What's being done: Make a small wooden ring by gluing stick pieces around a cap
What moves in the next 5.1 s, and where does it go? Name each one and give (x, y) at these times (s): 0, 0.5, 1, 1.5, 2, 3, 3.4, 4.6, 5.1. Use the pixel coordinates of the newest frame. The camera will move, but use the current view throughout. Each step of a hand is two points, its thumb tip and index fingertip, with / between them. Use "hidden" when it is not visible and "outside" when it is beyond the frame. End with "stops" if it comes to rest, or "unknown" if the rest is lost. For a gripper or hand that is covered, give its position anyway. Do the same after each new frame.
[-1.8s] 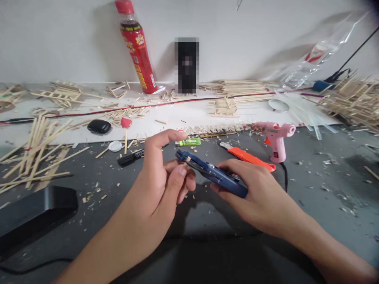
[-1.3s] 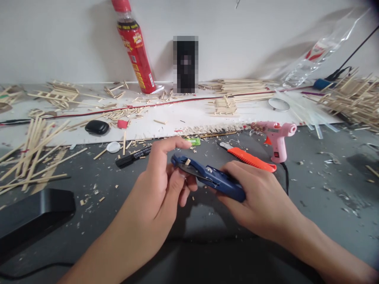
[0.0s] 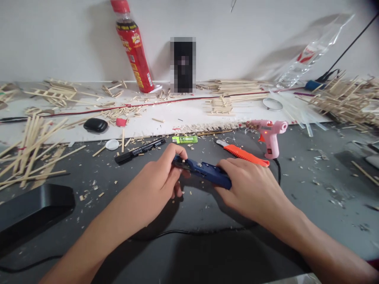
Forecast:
blue cutting pliers: (204, 171) (212, 163) (208, 171) (209, 172) (209, 172) (208, 172) (207, 173) (210, 170) (215, 164)
right hand: (222, 179)/(224, 180) (220, 174)/(216, 163) (220, 181)/(221, 180) (219, 180)/(219, 177) (218, 180)/(216, 176) (218, 181)/(221, 180) (226, 186)/(228, 185) (222, 179)/(216, 166) (218, 176)/(215, 169)

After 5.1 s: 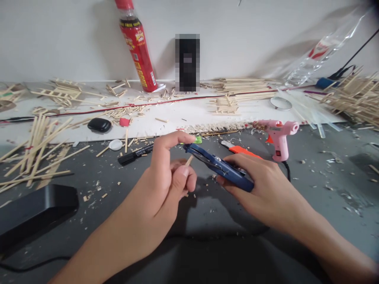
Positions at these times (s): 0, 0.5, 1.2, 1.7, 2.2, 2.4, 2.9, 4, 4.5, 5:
blue cutting pliers: (220, 166) (213, 174) (215, 176) (213, 175) (210, 172) (212, 169) (217, 167) (210, 173) (203, 175) (204, 172)
thin wooden stick: hidden (189, 160) hidden hidden hidden hidden (187, 161) hidden hidden (172, 208)
right hand: (223, 179)/(220, 172) (224, 186)/(225, 184) (224, 185)/(223, 182) (231, 188)/(236, 190) (221, 180)/(227, 181) (227, 178)/(223, 169) (221, 179)/(217, 172) (216, 184)/(218, 183) (212, 184)/(210, 189) (226, 187)/(217, 190)

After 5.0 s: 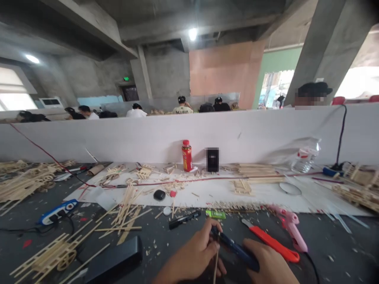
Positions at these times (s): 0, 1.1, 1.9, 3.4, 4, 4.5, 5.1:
blue cutting pliers: (236, 247) (246, 259) (243, 253) (247, 253) (248, 254) stops
thin wooden stick: (216, 264) (225, 260) (221, 265) (221, 255) hidden hidden hidden
left hand: (224, 241)/(221, 238) (229, 239)/(229, 237) (227, 240)/(227, 240) (225, 235)/(230, 225) (222, 234)/(227, 234) (222, 238)/(229, 235) (223, 238)/(229, 239)
right hand: (258, 269)/(249, 269) (264, 276)/(265, 275) (260, 265)/(260, 266) (258, 264)/(261, 267) (257, 262)/(259, 263) (260, 265)/(261, 268) (264, 272)/(269, 277)

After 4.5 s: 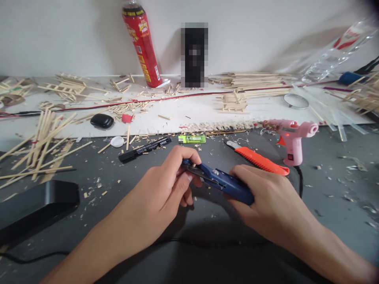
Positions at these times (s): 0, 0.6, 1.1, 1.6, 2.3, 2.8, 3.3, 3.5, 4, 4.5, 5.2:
blue cutting pliers: (220, 181) (220, 182) (222, 178) (226, 173) (224, 179) (224, 178) (224, 180) (224, 181) (219, 177) (224, 173) (223, 180)
thin wooden stick: hidden hidden hidden (194, 169) hidden hidden (189, 203) (188, 207) (183, 204) (192, 169) hidden
left hand: (186, 173)/(199, 167) (189, 172)/(199, 172) (186, 178)/(194, 173) (188, 167)/(195, 139) (187, 172)/(201, 164) (189, 171)/(202, 163) (193, 173)/(203, 165) (193, 176)/(203, 170) (189, 172)/(196, 170) (189, 175)/(199, 160) (188, 172)/(203, 165)
right hand: (234, 189)/(236, 192) (237, 193)/(244, 199) (240, 186)/(232, 173) (236, 184)/(228, 174) (234, 187)/(234, 185) (235, 187)/(232, 185) (240, 190)/(241, 193) (244, 196)/(247, 198) (237, 186)/(241, 192) (240, 183)/(229, 168) (236, 189)/(236, 188)

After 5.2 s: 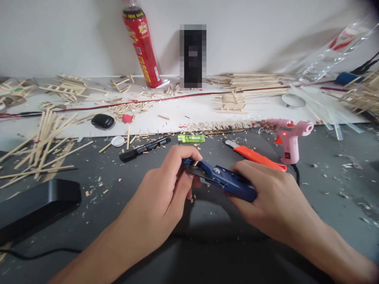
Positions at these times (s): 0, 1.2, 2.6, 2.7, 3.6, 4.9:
thin wooden stick: hidden hidden (188, 166) (191, 167) hidden (188, 198)
left hand: (187, 170)/(201, 163) (185, 173)/(199, 164) (186, 166)/(194, 152) (188, 167)/(194, 146) (185, 171)/(198, 163) (192, 174)/(199, 169)
right hand: (234, 186)/(234, 186) (234, 188)/(236, 188) (232, 184)/(228, 177) (229, 186)/(229, 185) (232, 186)/(231, 183) (238, 192)/(241, 194)

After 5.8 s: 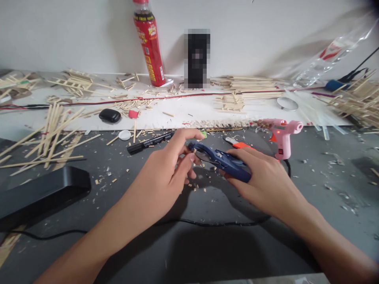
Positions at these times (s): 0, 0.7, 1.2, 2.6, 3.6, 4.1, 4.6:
thin wooden stick: (194, 152) (200, 149) (199, 150) hidden hidden (203, 148) hidden
left hand: (191, 155)/(202, 143) (195, 153)/(201, 141) (196, 156)/(204, 144) (193, 160)/(206, 154) (191, 161)/(207, 153) (198, 154)/(205, 135) (194, 161)/(205, 150)
right hand: (230, 172)/(224, 158) (232, 175)/(234, 177) (233, 174)/(232, 173) (238, 180)/(241, 182) (236, 171)/(230, 160) (231, 176)/(228, 172) (233, 175)/(232, 170)

